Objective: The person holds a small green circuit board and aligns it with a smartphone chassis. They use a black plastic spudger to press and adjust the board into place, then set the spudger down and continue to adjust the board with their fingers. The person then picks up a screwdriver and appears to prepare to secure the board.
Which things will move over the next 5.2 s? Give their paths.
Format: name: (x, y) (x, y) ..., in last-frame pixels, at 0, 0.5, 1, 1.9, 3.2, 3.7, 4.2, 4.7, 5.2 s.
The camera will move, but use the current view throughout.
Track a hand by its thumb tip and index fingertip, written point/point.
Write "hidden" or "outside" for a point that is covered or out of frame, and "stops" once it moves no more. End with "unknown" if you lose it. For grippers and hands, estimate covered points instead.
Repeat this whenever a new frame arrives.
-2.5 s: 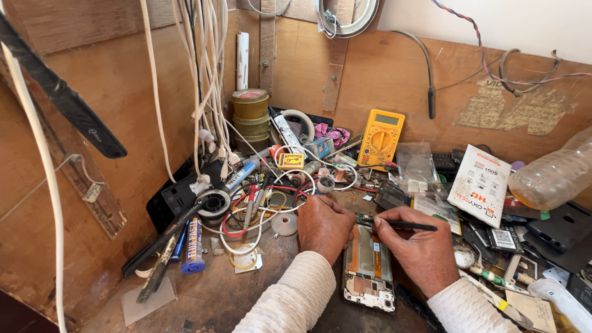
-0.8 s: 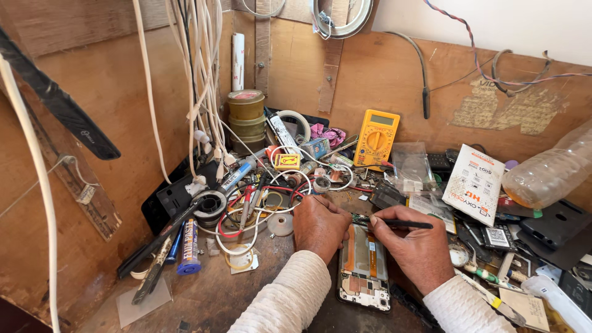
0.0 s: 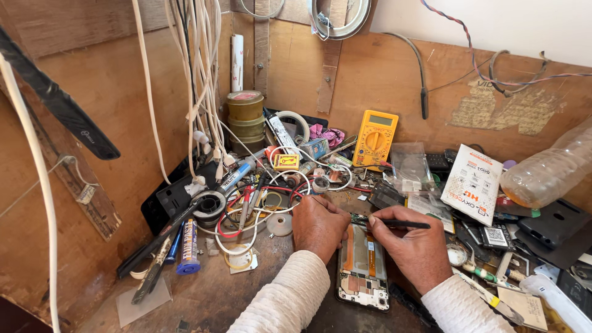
black plastic spudger: (399, 223) (398, 223) (398, 223) (397, 224) (404, 220) (403, 218) (425, 215) (449, 235) hidden
left hand: (346, 215)/(341, 219) (348, 215)/(342, 220) (347, 215)/(342, 220) (346, 215)/(342, 220) (347, 217)/(342, 220) (349, 220)/(340, 217) (348, 235)/(332, 216) (361, 244)/(335, 214) (357, 242)/(336, 216)
right hand: (373, 222)/(373, 221) (374, 224)/(374, 222) (374, 223)/(375, 221) (373, 224)/(374, 222) (378, 219)/(379, 217) (377, 218)/(378, 214) (400, 216)/(406, 213) (445, 237)/(449, 229) (381, 213)/(382, 212)

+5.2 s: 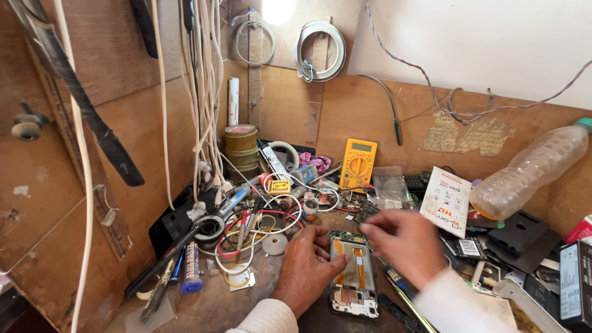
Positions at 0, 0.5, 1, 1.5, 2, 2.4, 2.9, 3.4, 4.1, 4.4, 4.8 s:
small green circuit board: (349, 237) (338, 237) (335, 237) (336, 236) hidden hidden hidden hidden hidden hidden hidden
left hand: (347, 258)/(327, 235) (337, 252)/(327, 240) (336, 251)/(327, 240) (334, 253)/(327, 239) (332, 252)/(320, 222) (332, 254)/(323, 229) (332, 253)/(324, 230) (332, 255)/(322, 229) (328, 259)/(330, 242) (329, 262)/(329, 238) (329, 269)/(328, 245)
right hand: (367, 230)/(368, 230) (340, 232)/(351, 239) (337, 234)/(350, 241) stops

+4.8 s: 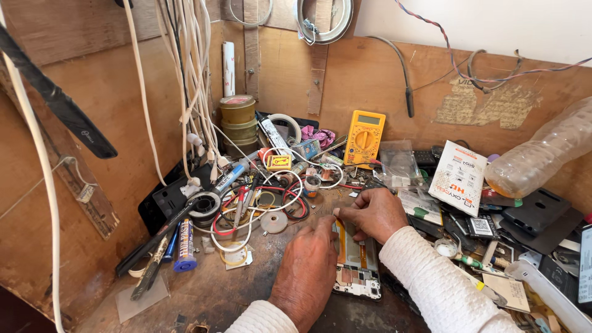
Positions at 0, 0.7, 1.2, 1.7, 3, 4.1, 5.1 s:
left hand: (329, 247)/(329, 222) (329, 242)/(329, 224) (321, 236)/(321, 220) (320, 238)/(319, 220) (337, 213)/(325, 223) stops
right hand: (337, 212)/(354, 219) (338, 215)/(355, 220) (340, 217)/(354, 219) (340, 220)/(353, 219) (339, 220)/(365, 222) (344, 227)/(366, 230) (347, 240)/(370, 240)

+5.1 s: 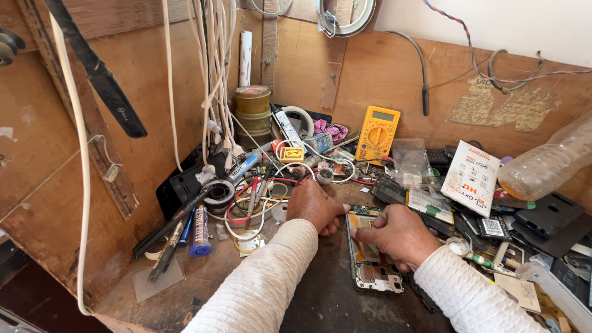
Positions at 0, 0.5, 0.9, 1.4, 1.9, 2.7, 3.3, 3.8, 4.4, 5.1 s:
opened smartphone chassis: (373, 250) (373, 249) (373, 250) (374, 250) (373, 250) (371, 248) (372, 248) (372, 248) (372, 249) (357, 246)
small green circuit board: (364, 211) (366, 211) (367, 210) (367, 210) (367, 210) (365, 211) (365, 211) (365, 211) (370, 213) (341, 199)
left hand: (348, 208)/(335, 218) (348, 207)/(337, 218) (348, 207)/(336, 218) (348, 206)/(336, 218) (348, 207)/(337, 218) (345, 199)/(335, 217) (338, 199)/(336, 216) (341, 199)/(335, 207) (362, 207)/(349, 196) (339, 199)/(330, 192)
right hand: (356, 235)/(379, 236) (357, 242)/(381, 244) (358, 248)/(381, 251) (359, 253)/(383, 261) (359, 256)/(382, 269) (359, 250)/(379, 258) (380, 226)/(391, 241) (426, 250)/(441, 260) (365, 292)/(399, 245) (377, 284)/(411, 236)

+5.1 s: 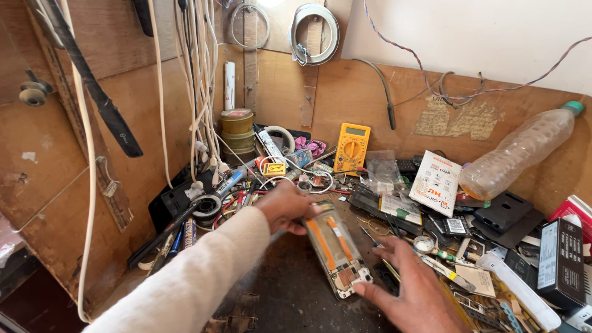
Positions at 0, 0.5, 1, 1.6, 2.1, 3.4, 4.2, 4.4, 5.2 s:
opened smartphone chassis: (336, 250) (307, 236) (311, 238) (317, 237) (323, 236) (323, 237) (326, 239) (327, 238) (316, 241)
small green circuit board: (321, 208) hidden hidden hidden hidden hidden hidden hidden (295, 265)
left hand: (320, 208)/(311, 203) (280, 228)/(277, 216) (302, 257)/(276, 222) (311, 263)/(282, 229) (311, 260)/(291, 217) (314, 262)/(290, 218) (330, 255)/(310, 213) (334, 261)/(315, 211) (316, 222)/(309, 205)
right hand: (355, 282)/(384, 237) (373, 259)/(399, 230) (370, 262)/(392, 240) (372, 250)/(378, 241) (373, 243)/(377, 240) (369, 247)/(374, 244) (372, 249)/(378, 242) (374, 249)/(380, 243) (393, 265)/(399, 263)

